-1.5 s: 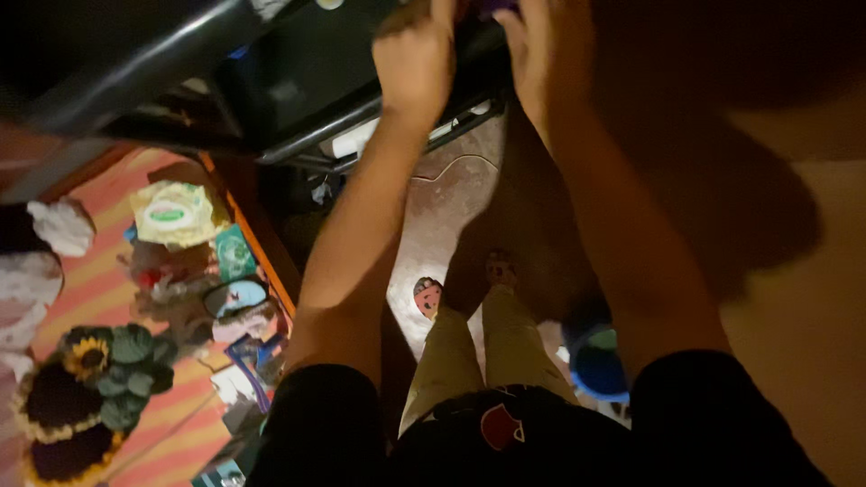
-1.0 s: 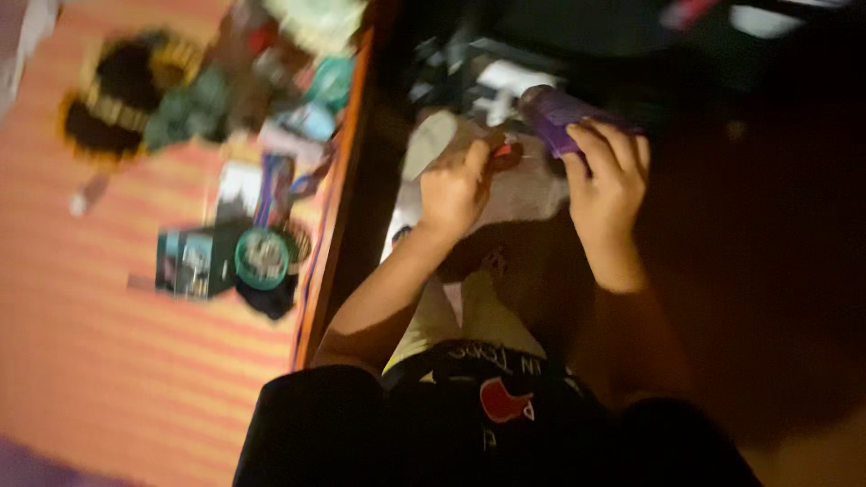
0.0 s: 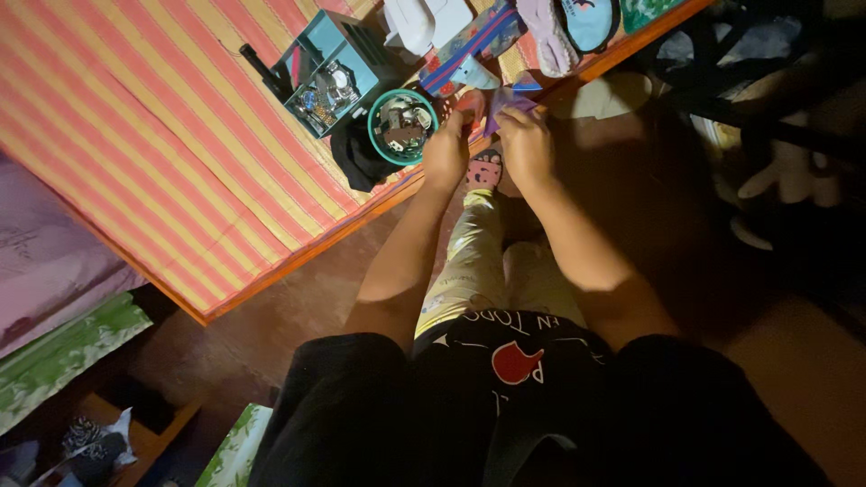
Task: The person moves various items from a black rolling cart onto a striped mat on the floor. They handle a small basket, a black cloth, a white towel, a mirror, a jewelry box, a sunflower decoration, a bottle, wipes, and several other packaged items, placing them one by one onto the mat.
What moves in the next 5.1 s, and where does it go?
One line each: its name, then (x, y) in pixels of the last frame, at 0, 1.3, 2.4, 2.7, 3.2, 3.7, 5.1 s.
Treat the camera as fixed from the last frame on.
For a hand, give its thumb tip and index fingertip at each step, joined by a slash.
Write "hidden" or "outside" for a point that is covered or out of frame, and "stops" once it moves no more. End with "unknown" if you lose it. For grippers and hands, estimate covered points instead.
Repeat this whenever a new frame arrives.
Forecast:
purple squeeze tube: (507, 106) (534, 77) outside stops
red squeeze tube: (468, 106) (505, 103) (453, 26) stops
left hand: (464, 127)/(466, 120) (504, 94)/(515, 71) (670, 122)/(709, 93) (757, 162)/(803, 145) outside outside outside
right hand: (504, 128)/(499, 114) (530, 100)/(528, 77) (685, 134)/(713, 101) (756, 178)/(806, 154) outside outside outside

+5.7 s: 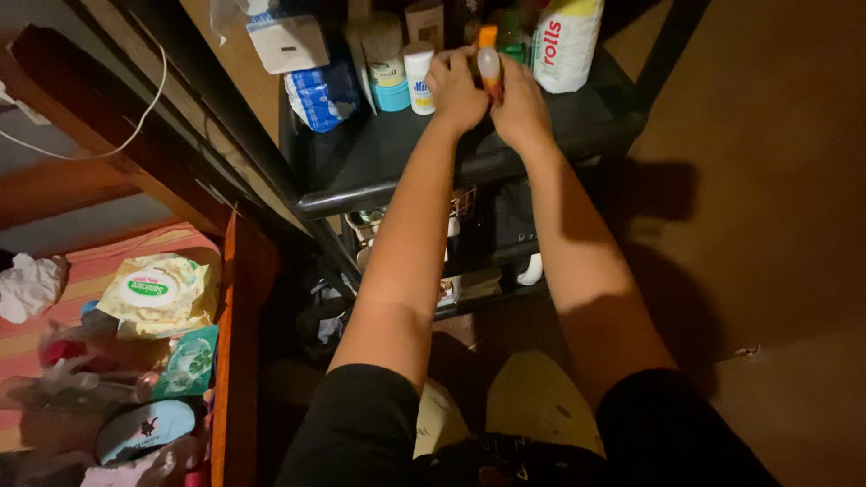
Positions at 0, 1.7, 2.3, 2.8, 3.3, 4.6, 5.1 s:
small bottle with orange cap: (489, 39) hidden outside outside outside stops
small red bottle with clear cap: (491, 73) hidden outside outside outside stops

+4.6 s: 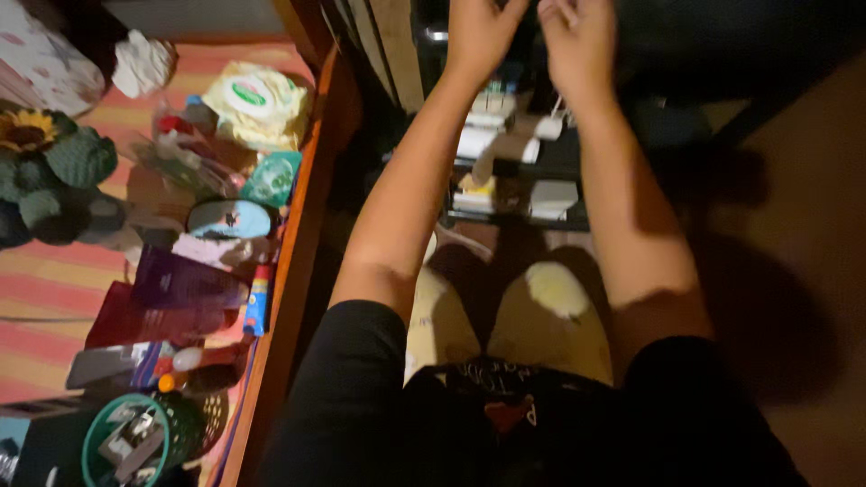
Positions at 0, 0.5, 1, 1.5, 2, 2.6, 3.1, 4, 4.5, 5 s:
blue patterned tissue pack: hidden hidden outside outside outside outside outside outside (373, 88) (242, 116)
blue and white plastic packet: hidden outside outside outside outside outside outside outside (361, 76) (167, 126)
left hand: outside outside outside outside outside outside outside (503, 34)/outside (381, 163)/(313, 163) (247, 144)/(196, 150)
right hand: (542, 1)/outside outside outside outside outside outside outside outside (487, 50)/(508, 26) (274, 100)/(270, 89)

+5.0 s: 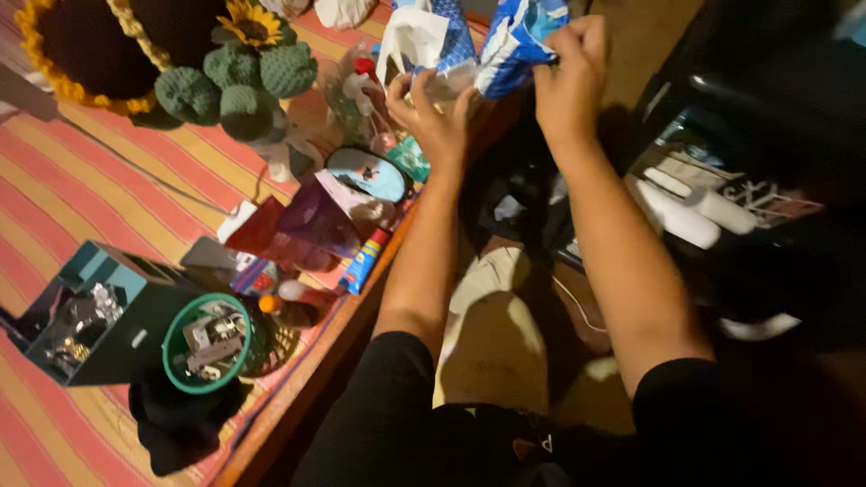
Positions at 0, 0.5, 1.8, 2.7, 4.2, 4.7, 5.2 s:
blue patterned tissue pack: (433, 47) (407, 10) (475, 60) stops
blue and white plastic packet: (521, 43) (474, 23) (381, 92) (439, 115) stops
clear container of cotton swabs: hidden hidden hidden hidden hidden outside (421, 196)
left hand: (471, 87)/(427, 68) (434, 57)/(431, 27) (397, 125)/(370, 110) outside unknown
right hand: (542, 57)/(555, 45) (492, 42)/(503, 24) (387, 124)/(382, 78) outside outside (742, 219)/(826, 186) (444, 180)/(440, 166)

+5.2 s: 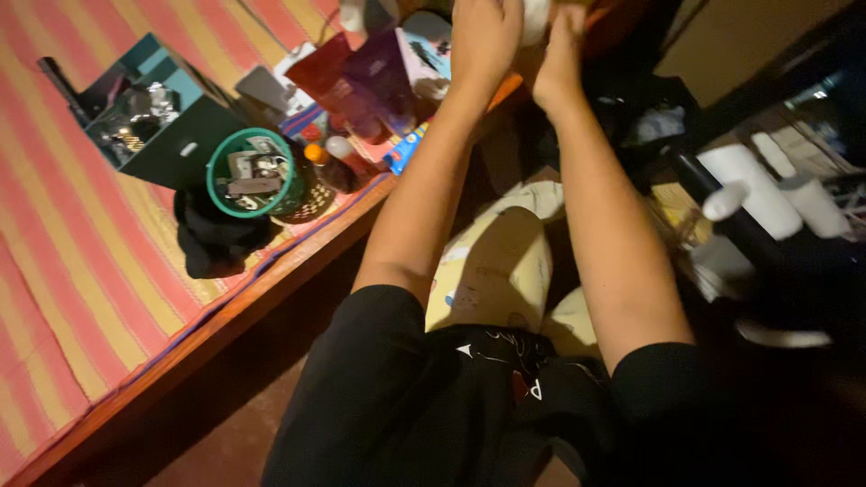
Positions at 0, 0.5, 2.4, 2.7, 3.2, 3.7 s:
clear container of cotton swabs: (534, 19) (501, 2) (479, 13) stops
right hand: (560, 8)/outside (523, 4)/(497, 3) outside outside outside outside

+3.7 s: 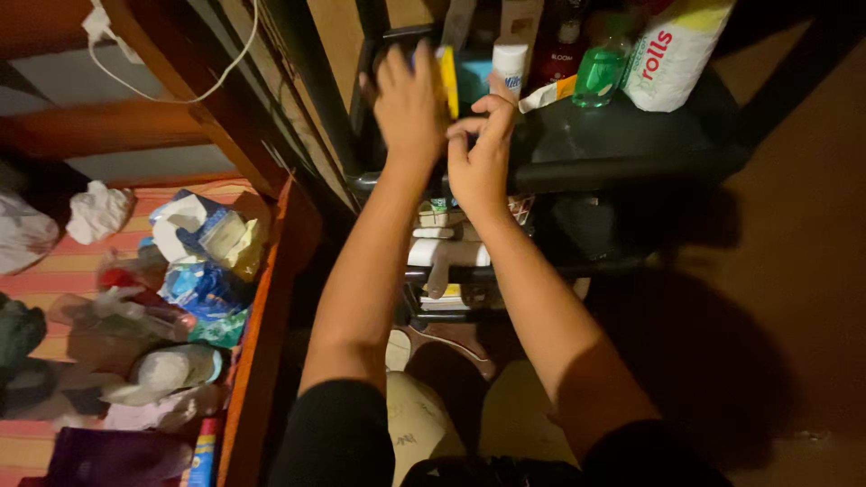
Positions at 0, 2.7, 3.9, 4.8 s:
yellow box: (440, 81) outside outside outside
left hand: (435, 92)/(417, 43) outside outside outside
right hand: (462, 130)/(477, 103) outside outside outside

